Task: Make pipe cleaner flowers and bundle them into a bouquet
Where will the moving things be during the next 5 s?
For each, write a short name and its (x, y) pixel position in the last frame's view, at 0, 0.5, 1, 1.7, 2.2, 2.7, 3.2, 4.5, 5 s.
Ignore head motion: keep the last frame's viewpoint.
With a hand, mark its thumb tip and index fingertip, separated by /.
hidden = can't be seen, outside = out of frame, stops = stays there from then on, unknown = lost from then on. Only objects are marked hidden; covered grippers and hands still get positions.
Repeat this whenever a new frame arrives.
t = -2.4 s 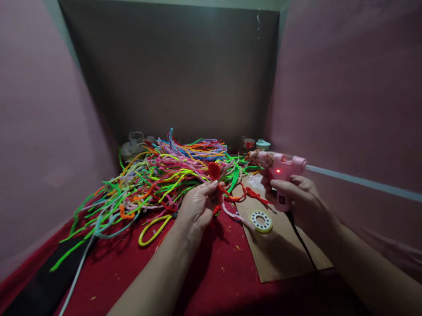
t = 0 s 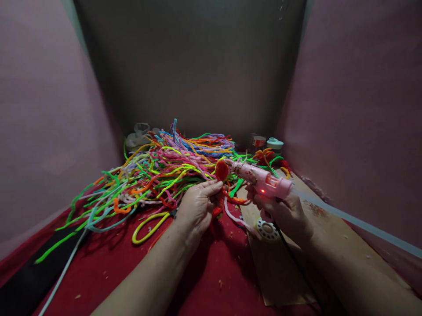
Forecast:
red pipe cleaner petal: (222, 170) (220, 169) (217, 167) (217, 167) (216, 167) stops
left hand: (223, 186)/(224, 183) (221, 184)/(222, 182) (219, 183)/(221, 181) (219, 182)/(221, 179) (219, 181)/(220, 179) stops
right hand: (252, 196)/(249, 192) (253, 197)/(248, 189) (253, 197)/(249, 189) (253, 198)/(246, 181) (250, 198)/(245, 172) (250, 200)/(245, 174) (249, 202)/(242, 176) unknown

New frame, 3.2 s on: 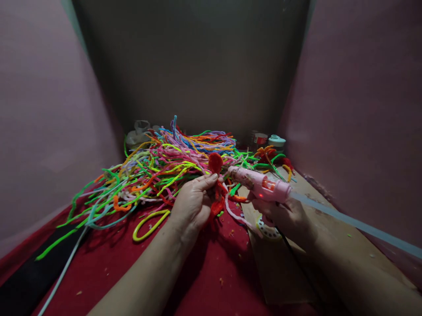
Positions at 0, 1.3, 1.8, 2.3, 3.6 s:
red pipe cleaner petal: (215, 162) (214, 162) (214, 162) (215, 162) (225, 167)
left hand: (218, 178)/(220, 176) (217, 177)/(219, 175) (217, 176)/(219, 176) (218, 178)/(219, 176) (229, 181)/(224, 181)

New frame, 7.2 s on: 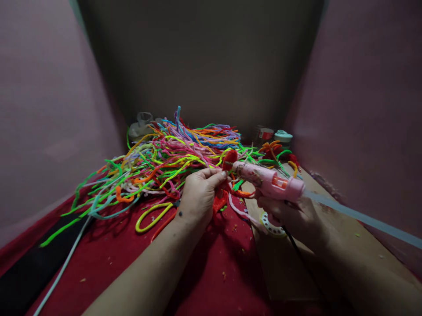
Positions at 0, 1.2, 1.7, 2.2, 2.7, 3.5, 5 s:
pink hot glue gun: (276, 185) (275, 187) (277, 185) (274, 187) (276, 185) (275, 186) (327, 213)
right hand: (258, 197)/(249, 169) (256, 198)/(246, 168) (257, 196)/(250, 171) (258, 199)/(244, 170) (259, 197)/(248, 172) (259, 199)/(243, 168) (333, 218)/(327, 209)

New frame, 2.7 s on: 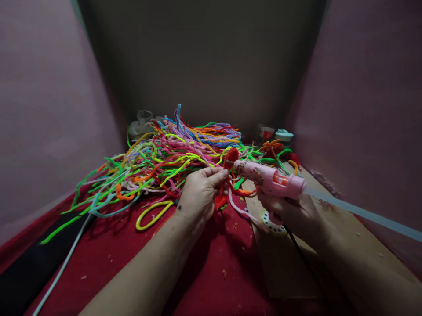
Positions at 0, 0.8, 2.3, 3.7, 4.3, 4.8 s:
pink hot glue gun: (277, 183) (276, 184) (331, 213) (348, 220) stops
red pipe cleaner petal: (231, 158) (230, 158) (223, 156) (226, 158) (206, 145) (222, 147)
red pipe cleaner petal: (220, 201) (220, 201) (220, 201) hidden (215, 163) (239, 159)
left hand: (232, 172)/(228, 174) (230, 171)/(228, 175) (225, 170)/(222, 169) (230, 172)/(226, 172) (214, 161)/(213, 159) (227, 162)/(226, 165)
right hand: (260, 195)/(249, 170) (260, 197)/(243, 166) (334, 217)/(328, 207) (231, 173)/(232, 173) (217, 189)/(216, 175) (237, 169)/(238, 164)

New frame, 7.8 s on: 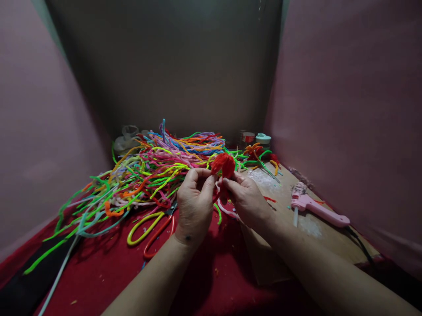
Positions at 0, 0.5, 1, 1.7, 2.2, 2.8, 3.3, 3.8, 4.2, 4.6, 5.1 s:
red pipe cleaner petal: (219, 164) (221, 167) (220, 169) (220, 167) (218, 169) (222, 170) (214, 175) (218, 180) (218, 185) (219, 178) (223, 172)
red pipe cleaner petal: (228, 165) (227, 167) (224, 169) (223, 167) (221, 170) (224, 170) (217, 176) (221, 181) (220, 185) (221, 179) (225, 173)
left hand: (217, 176)/(215, 177) (220, 180)/(218, 179) (220, 180)/(219, 182) (218, 181)/(223, 180) (220, 182)/(220, 182) (213, 179)/(210, 162) (214, 181)/(212, 173) (219, 181)/(216, 176) (217, 181)/(217, 180) (219, 181)/(221, 171) (224, 185)/(227, 192)
right hand: (219, 179)/(218, 178) (222, 186)/(213, 175) (222, 186)/(211, 177) (219, 180)/(212, 181) (217, 181)/(210, 187) (232, 178)/(223, 182) (220, 184)/(212, 192) (222, 188)/(218, 197) (220, 198)/(219, 207) (226, 188)/(227, 201) (229, 190)/(227, 201)

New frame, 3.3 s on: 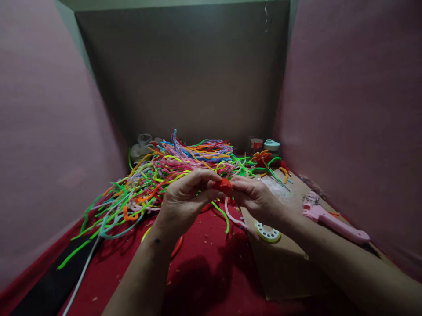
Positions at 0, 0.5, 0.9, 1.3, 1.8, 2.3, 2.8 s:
red pipe cleaner petal: (224, 185) (227, 189) (227, 194) (228, 187) (232, 182) (235, 176) (233, 179)
red pipe cleaner petal: (226, 186) (229, 190) (228, 195) (230, 188) (234, 183) (237, 177) (235, 180)
left hand: (224, 192)/(221, 184) (228, 191)/(225, 187) (226, 191)/(226, 190) (228, 191)/(230, 182) (233, 194)/(235, 201) (223, 182)/(221, 186) (235, 189)/(231, 194)
right hand: (229, 193)/(221, 201) (231, 198)/(227, 206) (229, 208)/(228, 216) (235, 197)/(236, 210) (237, 199)/(236, 210) (238, 189)/(237, 198) (233, 193)/(234, 205)

